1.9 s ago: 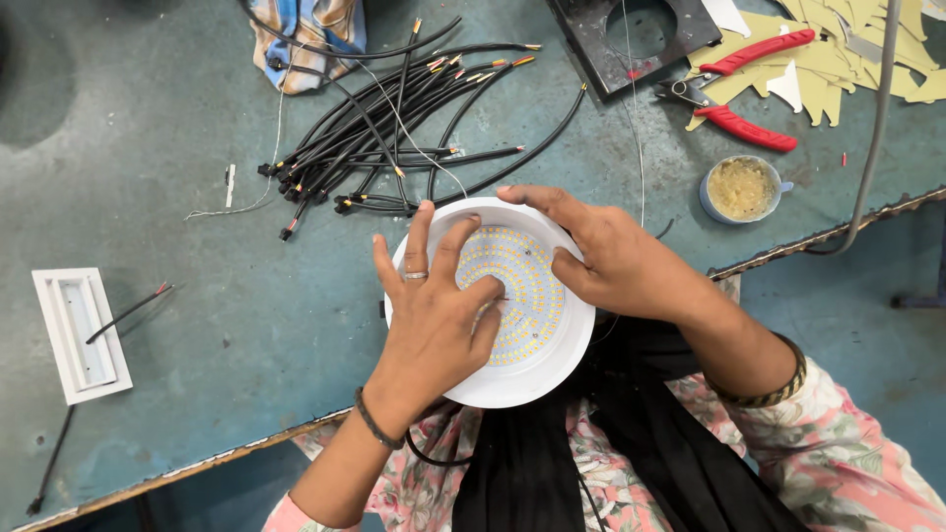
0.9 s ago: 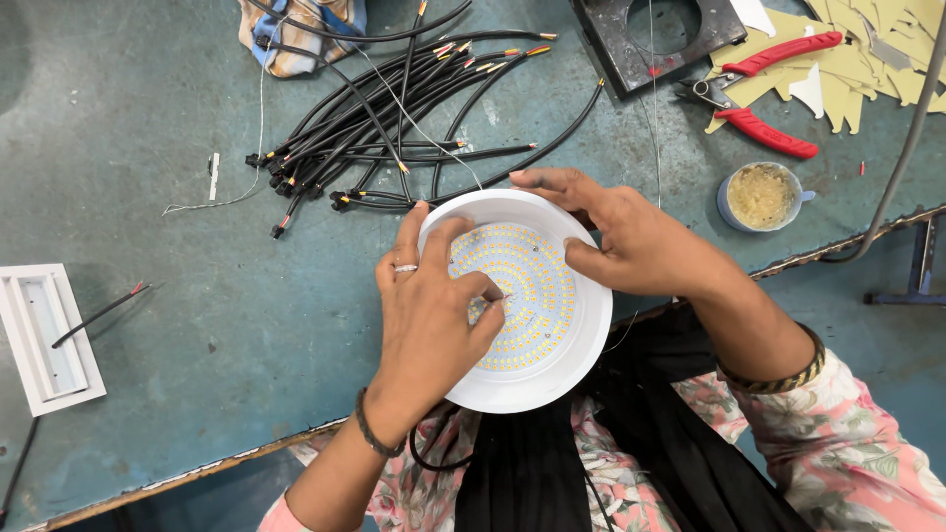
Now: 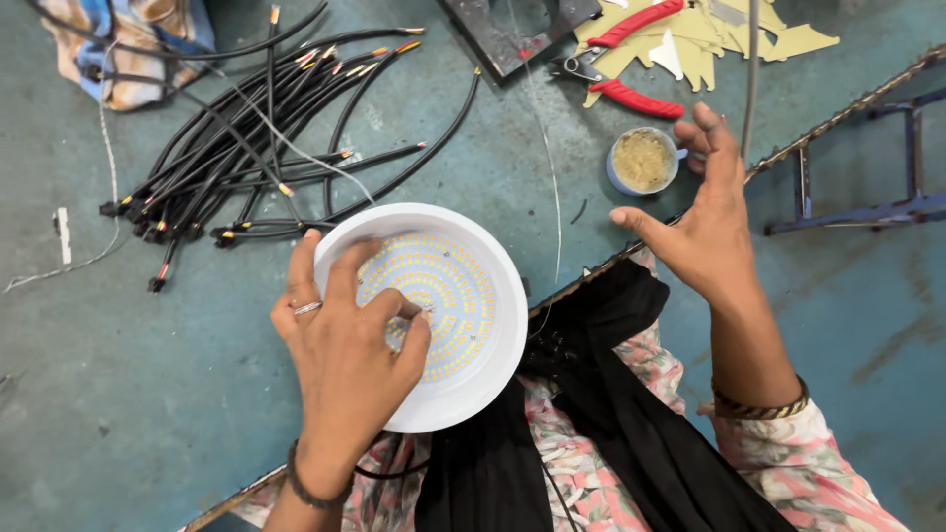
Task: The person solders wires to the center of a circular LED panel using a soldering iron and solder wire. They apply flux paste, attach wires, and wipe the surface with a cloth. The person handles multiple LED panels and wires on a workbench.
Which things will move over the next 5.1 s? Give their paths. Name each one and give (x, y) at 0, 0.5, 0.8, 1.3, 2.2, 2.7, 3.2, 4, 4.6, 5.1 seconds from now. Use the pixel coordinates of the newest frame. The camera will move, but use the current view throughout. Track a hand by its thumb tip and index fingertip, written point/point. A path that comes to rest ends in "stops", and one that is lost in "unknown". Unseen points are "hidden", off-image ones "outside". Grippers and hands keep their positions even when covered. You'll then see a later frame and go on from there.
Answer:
small blue cup of flux paste: (643, 161) (506, 289) (462, 286) (455, 289) (549, 238) (667, 176) (676, 174) (661, 175) stops
blue-handled soldering iron: hidden outside outside outside outside hidden hidden hidden outside (745, 1)
left hand: (419, 322)/(407, 319) (429, 311)/(422, 302) (425, 302)/(424, 287) (427, 301)/(426, 287) (438, 309)/(432, 298) (426, 315)/(416, 315) (420, 317)/(405, 320) (420, 309)/(408, 314) (420, 308)/(406, 308) (412, 316)/(400, 314)
right hand: (614, 211)/(708, 112) (534, 318)/(546, 227) (499, 316)/(440, 231) (498, 317)/(447, 223) (575, 274)/(640, 136) (655, 215)/(745, 148) (648, 210)/(689, 155) (652, 210)/(733, 136) outside outside

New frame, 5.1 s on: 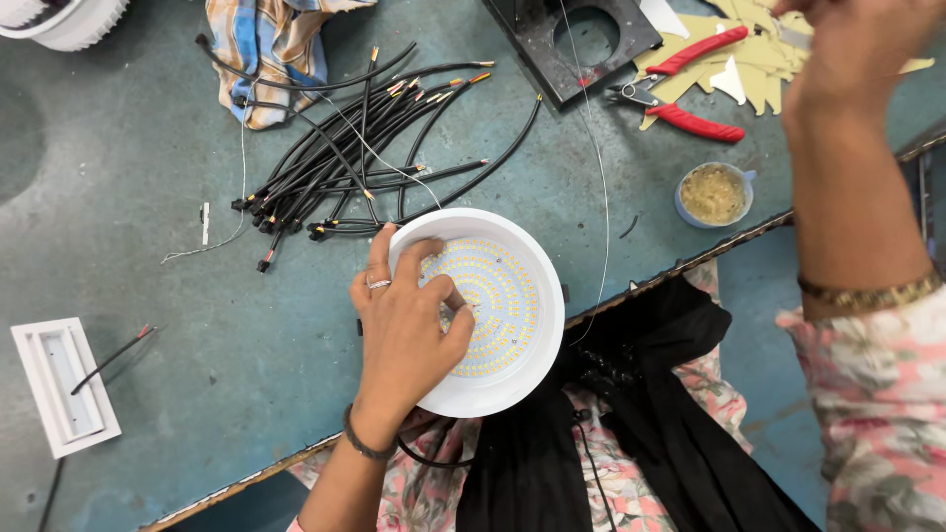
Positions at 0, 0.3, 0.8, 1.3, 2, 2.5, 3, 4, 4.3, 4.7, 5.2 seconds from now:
blue-handled soldering iron: (809, 25) (859, 89) (696, 299) (608, 298) (611, 303) (592, 302) (599, 297) (821, 334) (871, 322) outside (834, 271)
loose strand of solder wire: (359, 137) (359, 137) (359, 137) (359, 137) (359, 137) (359, 137) (359, 137) (359, 137) (359, 137) (360, 126) (360, 113)
left hand: (463, 316)/(452, 313) (460, 315)/(449, 313) (465, 315)/(454, 313) (463, 320)/(454, 316) (462, 320)/(448, 317) (462, 318)/(448, 317) (460, 317)/(446, 316) (462, 314)/(448, 311) (501, 305)/(488, 282) (452, 124)/(449, 82) (429, 162)/(429, 159)
right hand: outside (885, 158)/(851, 139) (647, 307)/(650, 287) (562, 316)/(566, 300) (550, 323)/(556, 305) (534, 333)/(544, 309) (540, 328)/(549, 306) (767, 345)/(767, 335) (899, 314)/(942, 302) outside (861, 287)/(882, 231)

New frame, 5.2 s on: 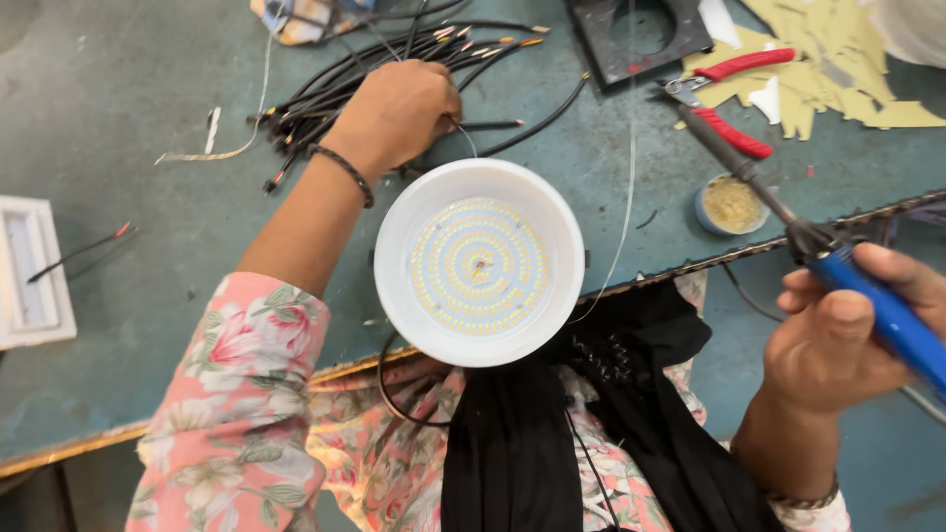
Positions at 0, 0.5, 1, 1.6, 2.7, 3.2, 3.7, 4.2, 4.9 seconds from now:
blue-handled soldering iron: (846, 276) (857, 280) (827, 278) (835, 270) (548, 206) (543, 200) (536, 196) (537, 195) (526, 184)
loose strand of solder wire: (396, 56) (439, 54) (430, 75) (394, 34) (438, 59) stops
left hand: (455, 122)/(455, 119) (567, 152)/(572, 148) (557, 161)/(556, 158) (540, 126)/(536, 99) (470, 266)/(479, 266) (460, 263)/(475, 261) (465, 278)/(476, 271) stops
right hand: (848, 309)/(871, 265) (857, 287)/(867, 263) (825, 285)/(837, 261) (834, 285)/(854, 261) (546, 251)/(528, 205) (550, 243)/(530, 206) (545, 241)/(519, 199) (545, 241)/(522, 200) (541, 232)/(537, 180)

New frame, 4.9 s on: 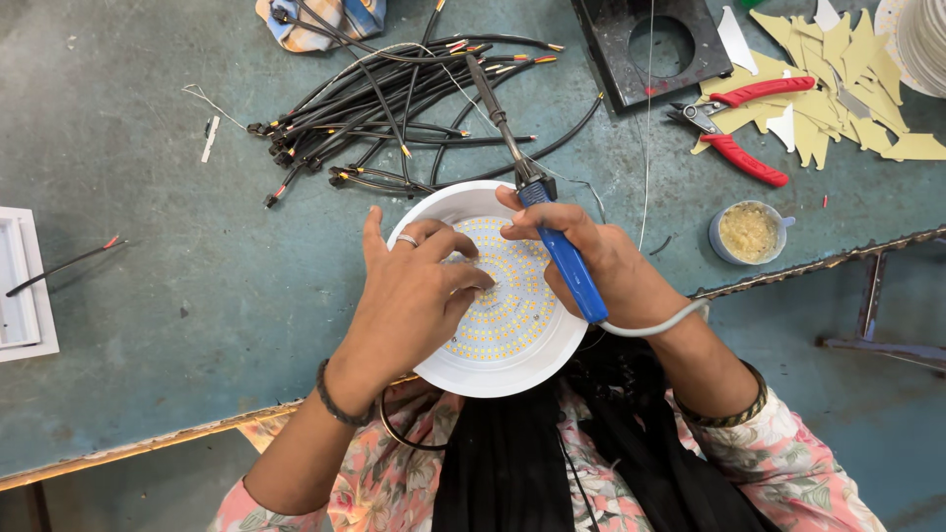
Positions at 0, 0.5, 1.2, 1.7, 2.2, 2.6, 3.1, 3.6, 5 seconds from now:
small blue cup of flux paste: (746, 233) (746, 233) (746, 233) (742, 236) (561, 278) (529, 278) (521, 274) (526, 269) (790, 218)
blue-handled soldering iron: (541, 210) (540, 209) (815, 254) (811, 245) (635, 229) (598, 233) (593, 228) (601, 229) (896, 242)
left hand: (471, 293)/(485, 287) (488, 298)/(488, 291) (476, 298)/(470, 285) (485, 290)/(482, 282) (493, 287)/(486, 276) (495, 281)/(488, 277) (492, 283)/(488, 275) (491, 281)/(488, 275) (485, 291)/(483, 292)
right hand: (552, 257)/(558, 212) (552, 257)/(543, 220) (683, 290)/(795, 246) (703, 253)/(813, 214) (561, 321)/(606, 245) (540, 322)/(564, 245) (534, 319)/(556, 248) (537, 310)/(563, 249) (752, 254)/(882, 232)

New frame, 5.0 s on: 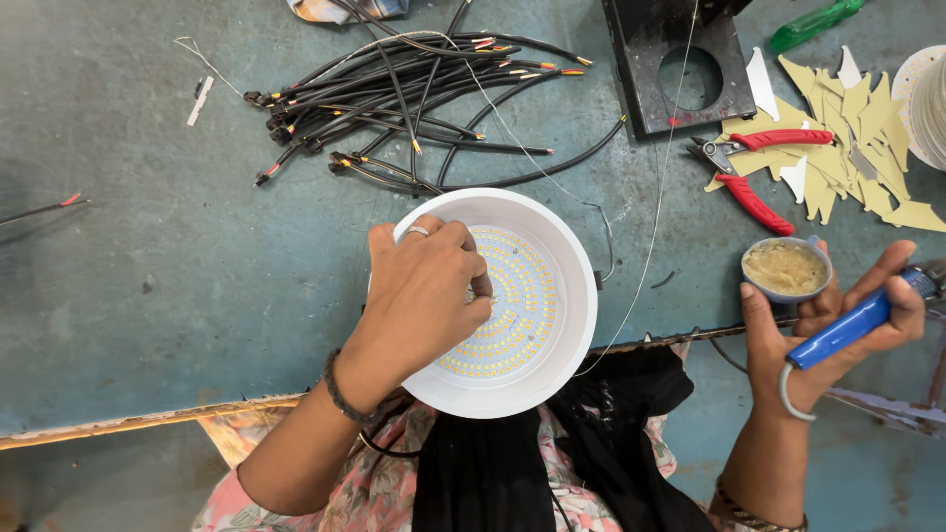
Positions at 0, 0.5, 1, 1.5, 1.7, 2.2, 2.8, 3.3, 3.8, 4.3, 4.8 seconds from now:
blue-handled soldering iron: (879, 306) (880, 327) (763, 408) (752, 390) (753, 389) (850, 395) (759, 374) (705, 352) (682, 343) (681, 336) (675, 332)
right hand: (739, 296)/(868, 295) (781, 310)/(871, 312) (739, 391)/(742, 371) (729, 370)/(732, 355) (729, 367)/(729, 350) (861, 389)/(847, 373) (762, 368)/(819, 353) (673, 337)/(680, 329) (648, 325)/(649, 310) (650, 319)/(651, 307) (644, 318)/(645, 303)

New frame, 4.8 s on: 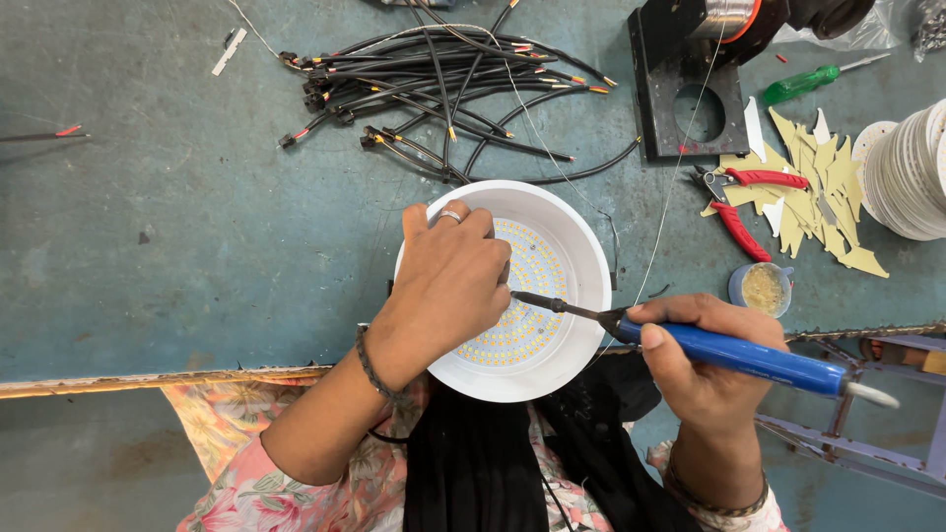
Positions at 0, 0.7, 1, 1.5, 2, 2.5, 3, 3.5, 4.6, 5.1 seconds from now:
blue-handled soldering iron: (677, 338) (731, 337) (693, 323) (661, 325) (737, 370) (684, 324) (619, 301) (614, 272) (541, 265) (542, 265)
left hand: (490, 282)/(488, 280) (490, 280)/(487, 278) (489, 275)/(488, 269) (509, 385)/(512, 369) (500, 339)/(505, 314) (493, 484)/(514, 467) (452, 282)/(467, 270) (470, 303)/(491, 299) (484, 296)/(485, 280) (484, 295)/(481, 280)
right hand: (650, 323)/(650, 310) (724, 322)/(723, 304) (678, 347)/(694, 300) (637, 351)/(650, 318) (705, 405)/(727, 367) (632, 351)/(670, 320) (554, 334)/(608, 303) (573, 305)/(606, 273) (543, 323)/(532, 273) (542, 321)/(540, 273)

